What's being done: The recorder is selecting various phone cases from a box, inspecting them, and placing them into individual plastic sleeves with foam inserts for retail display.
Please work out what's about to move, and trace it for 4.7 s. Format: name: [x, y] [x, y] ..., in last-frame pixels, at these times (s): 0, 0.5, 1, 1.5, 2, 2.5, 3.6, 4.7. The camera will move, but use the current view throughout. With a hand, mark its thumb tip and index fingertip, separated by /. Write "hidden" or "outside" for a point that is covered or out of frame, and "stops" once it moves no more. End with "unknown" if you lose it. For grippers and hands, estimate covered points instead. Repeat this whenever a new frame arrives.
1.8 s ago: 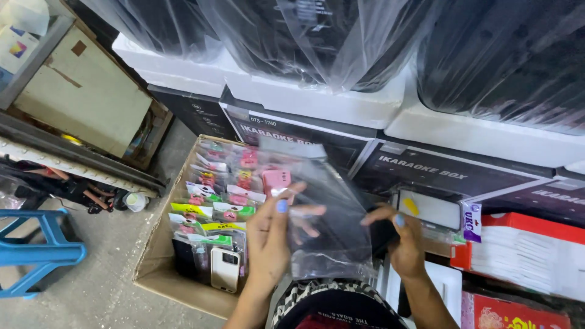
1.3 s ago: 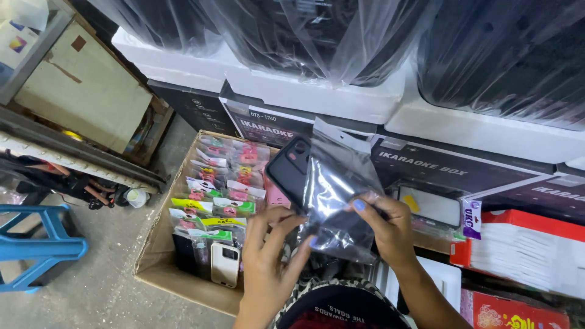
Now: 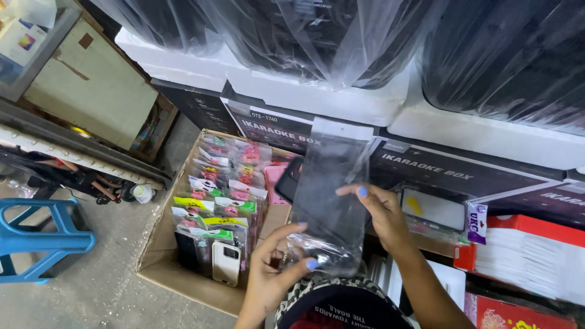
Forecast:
black phone case: [322, 196] [405, 252] [383, 251] [359, 236] [337, 237] [322, 231] [341, 233] [407, 252]
clear plastic sleeve with white header: [331, 196] [295, 205] [271, 189] [292, 186] [259, 175] [275, 189] [288, 169] [394, 180]
left hand: [312, 262]/[305, 229] [297, 226]/[281, 204] [318, 235]/[314, 209] [316, 230]/[288, 186] [320, 226]/[244, 200] [308, 228]/[297, 200] [318, 234]/[324, 209] [389, 230]/[402, 228]
right hand: [361, 191]/[344, 192] [435, 243]/[426, 218] [421, 244]/[412, 223] [395, 241]/[395, 221] [367, 245]/[360, 217] [352, 242]/[346, 215] [375, 236]/[368, 218] [574, 296]/[572, 292]

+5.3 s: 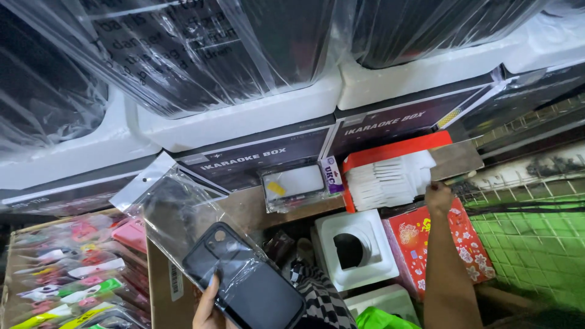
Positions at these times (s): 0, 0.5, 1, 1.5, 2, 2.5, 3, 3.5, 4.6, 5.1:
black phone case: [245, 279] [251, 274] [251, 271] [219, 262] [206, 285] [189, 289] [136, 303] [133, 278] [157, 248] [132, 260]
clear plastic sleeve with white header: [187, 224] [197, 217] [193, 214] [137, 242] [58, 304] [70, 287] [24, 287] [97, 253] [154, 240] [134, 268]
white foam insert: hidden [428, 181] [439, 180] [333, 250] [270, 272] [189, 290] [136, 303] [133, 278] [158, 250] [131, 261]
left hand: [212, 281]/[214, 266] [221, 273]/[225, 255] [219, 269]/[231, 253] [170, 287]/[202, 248] outside/[177, 280] outside/[164, 282] outside/[113, 279] [111, 303]/[159, 266] [159, 305]/[177, 274] [137, 303]/[83, 255]
right hand: [428, 183]/[431, 180] [433, 183]/[437, 178] [448, 183]/[451, 179] [384, 258]/[386, 236] [307, 284]/[307, 257] [247, 305]/[230, 287] outside/[185, 308] outside/[178, 288] [178, 320]/[162, 277] outside/[164, 285]

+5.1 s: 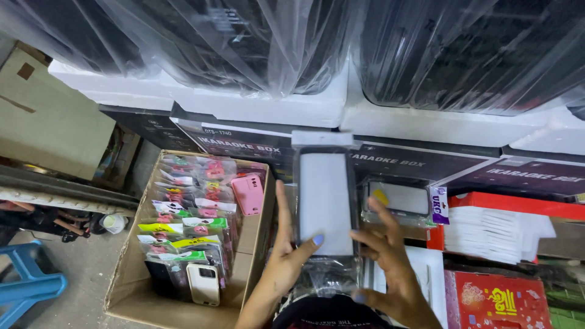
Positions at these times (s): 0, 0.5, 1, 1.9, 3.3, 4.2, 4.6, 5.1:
black phone case: [325, 203] [327, 238] [321, 243] [324, 247] [309, 203] [303, 197] [312, 208] [320, 223]
clear plastic sleeve with white header: [325, 210] [327, 236] [321, 242] [323, 237] [308, 193] [300, 187] [311, 199] [319, 212]
white foam insert: [324, 204] [327, 231] hidden hidden [308, 201] [303, 197] [311, 208] [320, 223]
left hand: [319, 239]/[287, 182] [300, 239]/[330, 230] [317, 262]/[316, 239] [306, 235]/[309, 234] [296, 253]/[290, 252] [319, 243]/[312, 221] [309, 251]/[316, 233] [302, 278]/[313, 263]
right hand: [349, 285]/[353, 236] [360, 250]/[354, 241] [346, 242]/[341, 235] [351, 228]/[345, 229] [341, 245]/[344, 239] [338, 237]/[353, 219] [339, 240]/[344, 211] [351, 263]/[346, 230]

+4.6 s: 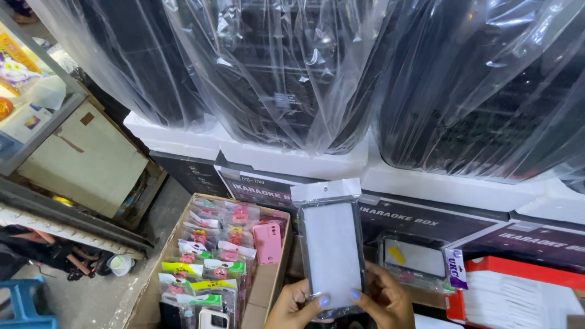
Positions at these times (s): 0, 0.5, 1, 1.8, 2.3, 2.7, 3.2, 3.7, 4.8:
black phone case: [332, 256] [337, 273] [377, 299] [412, 263] stops
clear plastic sleeve with white header: [331, 247] [336, 262] [381, 292] [416, 264] stops
white foam insert: [331, 256] [337, 273] [377, 299] [413, 262] stops
pink phone case: [267, 242] [267, 242] [267, 242] [267, 242] [267, 242] [267, 242] [263, 246] [293, 272] [394, 314]
clear plastic sleeve with red tag: hidden hidden hidden hidden hidden hidden [253, 240] [282, 263] [399, 291]
left hand: [328, 299]/[335, 282] [320, 327]/[330, 313] [344, 295]/[355, 308] [318, 299]/[327, 294] [250, 254]/[243, 237] [252, 236]/[249, 220] [249, 245]/[252, 234] [273, 268]/[269, 240] [389, 317]/[393, 303]
right hand: [356, 291]/[360, 263] [368, 317]/[362, 284] [397, 324]/[397, 297] [409, 273]/[416, 274] [422, 278]/[415, 289] [422, 314]/[418, 321] [415, 307]/[412, 312] [314, 297]/[332, 246] [569, 327]/[572, 321]

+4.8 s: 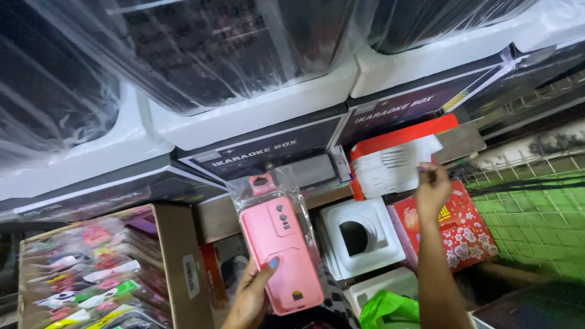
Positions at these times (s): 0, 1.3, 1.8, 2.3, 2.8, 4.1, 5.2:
pink phone case: [282, 255] [288, 260] [274, 279] [267, 277] [262, 272] [267, 275] [274, 267]
clear plastic sleeve with red tag: [277, 233] [278, 239] [265, 257] [252, 255] [246, 249] [247, 254] [256, 249]
white foam insert with barcode sticker: hidden [268, 272] [249, 295] [248, 288] [244, 284] [279, 226] [220, 305]
left hand: [273, 264]/[277, 246] [247, 263]/[274, 259] [234, 283]/[259, 264] [244, 293]/[250, 269] [220, 284]/[240, 262] [222, 286]/[237, 270] [233, 284]/[242, 266]
right hand: [421, 171]/[421, 166] [291, 235]/[281, 219] [263, 256]/[251, 241] [248, 250]/[243, 224] [242, 247]/[235, 223] [337, 230]/[322, 198] [217, 275]/[198, 260]

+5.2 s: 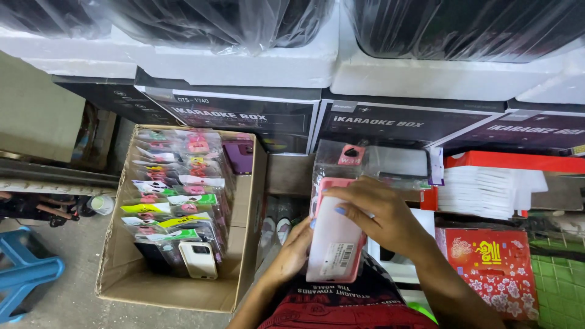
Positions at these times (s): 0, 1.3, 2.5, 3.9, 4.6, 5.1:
pink phone case: [338, 230] [327, 216] [338, 227] [334, 229] [335, 230] [309, 192]
clear plastic sleeve with red tag: [340, 206] [327, 193] [335, 203] [329, 200] [326, 198] [302, 178]
white foam insert with barcode sticker: [335, 236] [327, 221] [335, 244] [334, 232] [335, 232] [316, 197]
left hand: [311, 227]/[317, 215] [317, 227]/[322, 204] [311, 224]/[323, 218] [315, 235]/[322, 219] [320, 241]/[327, 227] [309, 225]/[307, 201]
right hand: [339, 209]/[329, 188] [347, 209]/[359, 186] [358, 229]/[360, 220] [340, 203]/[333, 187] [338, 202]/[336, 170] [329, 227]/[334, 171]

